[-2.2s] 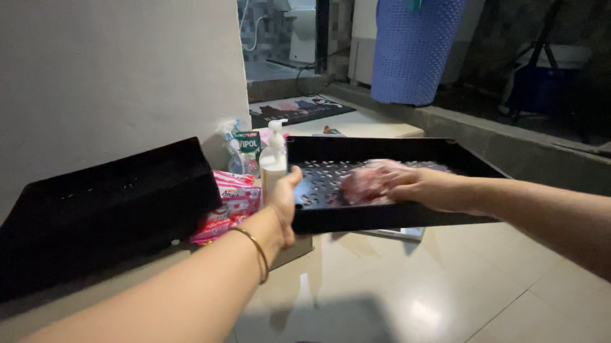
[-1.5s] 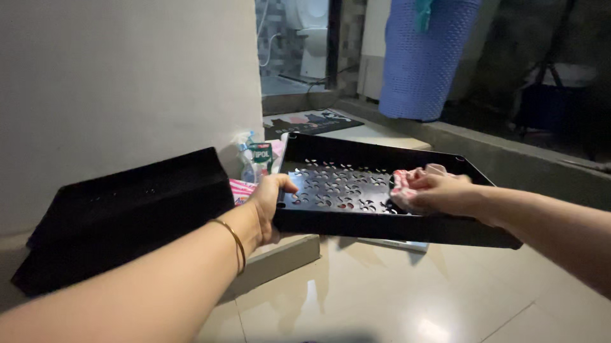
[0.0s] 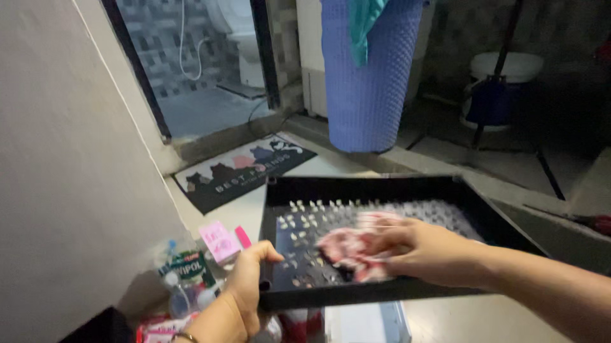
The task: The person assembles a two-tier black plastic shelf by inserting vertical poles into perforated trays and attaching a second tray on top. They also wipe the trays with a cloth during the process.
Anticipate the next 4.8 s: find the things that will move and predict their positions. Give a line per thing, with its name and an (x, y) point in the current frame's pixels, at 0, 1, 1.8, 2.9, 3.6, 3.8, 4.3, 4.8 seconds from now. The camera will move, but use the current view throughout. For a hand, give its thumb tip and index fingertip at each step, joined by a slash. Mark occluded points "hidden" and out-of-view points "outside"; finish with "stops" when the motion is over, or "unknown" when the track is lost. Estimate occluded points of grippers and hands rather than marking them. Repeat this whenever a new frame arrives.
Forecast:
black perforated plastic tray: (387, 240) (405, 208) (352, 187) (377, 204) (371, 194) (381, 185) (330, 170) (366, 179)
red and white checked cloth: (358, 248) (343, 173) (422, 175) (377, 131) (396, 136) (466, 162) (409, 206) (314, 208)
left hand: (276, 254)/(290, 262) (297, 220)/(310, 228) (269, 203)/(290, 208) (300, 208)/(311, 189) (284, 191)/(300, 187) (272, 187)/(285, 182) (255, 185)/(262, 182) (277, 179)/(290, 191)
right hand: (389, 266)/(377, 256) (343, 189)/(341, 176) (413, 185)/(411, 178) (374, 155)/(379, 131) (396, 151)/(404, 132) (463, 179)/(470, 148) (431, 228)/(425, 199) (335, 255)/(327, 208)

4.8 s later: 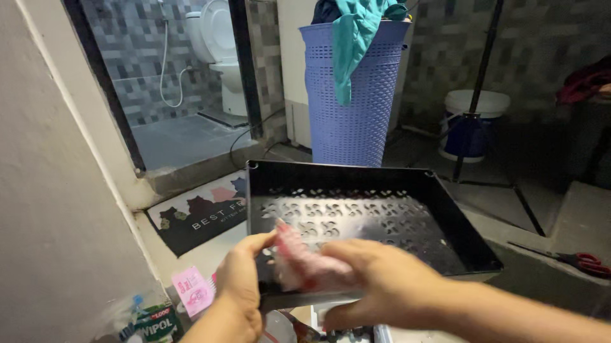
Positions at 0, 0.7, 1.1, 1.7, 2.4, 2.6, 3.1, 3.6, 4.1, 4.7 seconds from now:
black perforated plastic tray: (363, 227) (389, 244) (398, 252) (366, 262) (367, 246) (385, 267) (341, 251) (380, 276) (356, 242) (376, 206)
red and white checked cloth: (307, 265) (290, 273) (317, 243) (436, 227) (377, 248) (399, 242) (397, 104) (374, 188) (396, 160) (472, 174)
left hand: (264, 233)/(279, 243) (277, 228)/(303, 252) (294, 223)/(316, 237) (251, 221)/(280, 243) (266, 229)/(283, 246) (263, 221)/(273, 239) (313, 245)/(294, 246) (326, 227)/(350, 249) (314, 195)/(325, 232) (308, 168)/(322, 209)
right hand: (335, 323)/(322, 262) (297, 279)/(284, 264) (299, 223)/(302, 211) (441, 220)/(440, 220) (411, 313)/(374, 249) (421, 299)/(385, 260) (393, 104)/(400, 82) (369, 196)/(390, 187) (396, 168)/(402, 144) (462, 144)/(482, 142)

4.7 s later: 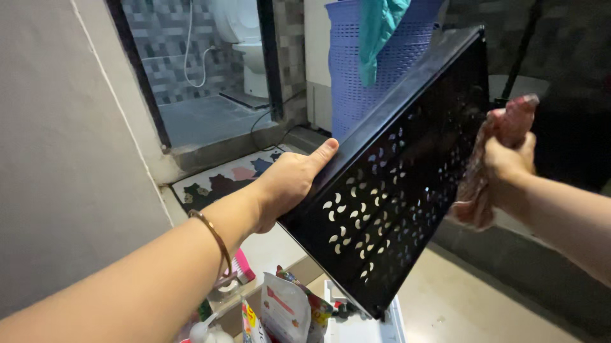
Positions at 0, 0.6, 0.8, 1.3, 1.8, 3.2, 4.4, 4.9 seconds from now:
black perforated plastic tray: (396, 181) (397, 164) (393, 184) (397, 244) (387, 307) outside outside outside
red and white checked cloth: (492, 157) (370, 276) (376, 282) (545, 279) outside outside outside outside
left hand: (330, 141)/(340, 183) (368, 172)/(350, 212) (379, 221)/(352, 232) (352, 307)/(310, 276) (280, 299)/(259, 306) outside outside outside
right hand: (484, 126)/(504, 124) (372, 250)/(358, 253) (380, 245)/(374, 241) (504, 224)/(503, 240) (528, 322)/(526, 331) outside outside outside

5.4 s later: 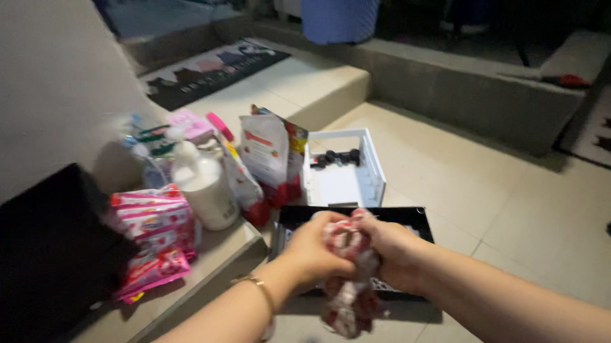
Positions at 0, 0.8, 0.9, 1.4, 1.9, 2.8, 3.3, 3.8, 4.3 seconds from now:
red and white checked cloth: (348, 276) outside stops
left hand: (356, 273)/(345, 226) (129, 328)/(115, 325) (63, 286)/(56, 291) (57, 267)/(62, 242) (68, 261)/(69, 235) (41, 231)/(36, 227) (145, 239)/(160, 244) outside/(2, 250) (17, 299)/(13, 282)
right hand: (357, 216)/(344, 231) (254, 312)/(268, 315) (252, 302)/(260, 315) (250, 306)/(248, 317) (256, 304)/(259, 313) (150, 230)/(157, 237) (138, 251)/(143, 257) (24, 245)/(31, 232) (67, 265)/(56, 245)

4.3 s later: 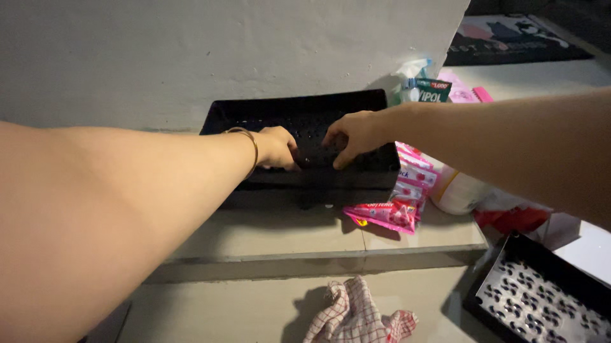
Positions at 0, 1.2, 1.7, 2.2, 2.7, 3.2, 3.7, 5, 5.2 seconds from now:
bundle of black poles: hidden (320, 169) (378, 19) outside outside outside outside outside outside
left hand: (296, 170)/(292, 155) (295, 179)/(299, 158) (376, 66)/(375, 68) outside outside outside outside outside outside
right hand: (341, 168)/(330, 146) (348, 177)/(337, 153) (397, 21)/(385, 33) outside outside outside outside outside outside

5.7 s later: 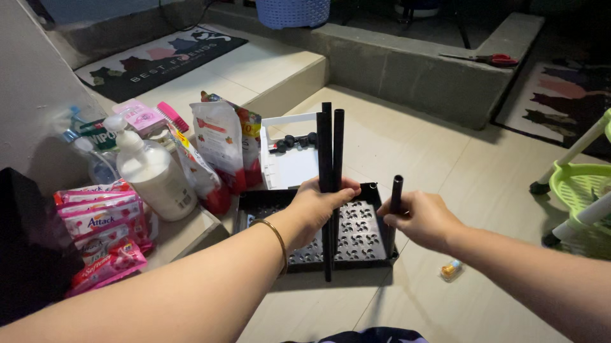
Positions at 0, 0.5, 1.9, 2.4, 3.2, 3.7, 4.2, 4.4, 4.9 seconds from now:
bundle of black poles: (329, 189) (322, 189) (337, 187) (329, 190) (344, 191) (387, 188) (394, 189) (389, 187) (360, 191)
single black pole: (394, 215) (441, 214) (413, 216) (425, 205) (425, 205) (422, 208) (426, 208) (425, 207) (427, 214)
left hand: (353, 193)/(356, 189) (345, 193)/(349, 188) (360, 193)/(363, 190) (354, 194)/(357, 189) (370, 196)/(372, 194) (415, 189)/(417, 187) (420, 193)/(428, 189) (415, 192)/(419, 189) (386, 195)/(389, 187)
right hand: (387, 219)/(383, 215) (432, 210)/(434, 211) (403, 218)/(404, 216) (413, 206)/(419, 193) (426, 187)/(434, 183) (420, 198)/(417, 190) (421, 191)/(426, 191) (419, 201)/(423, 191) (425, 204)/(428, 198)

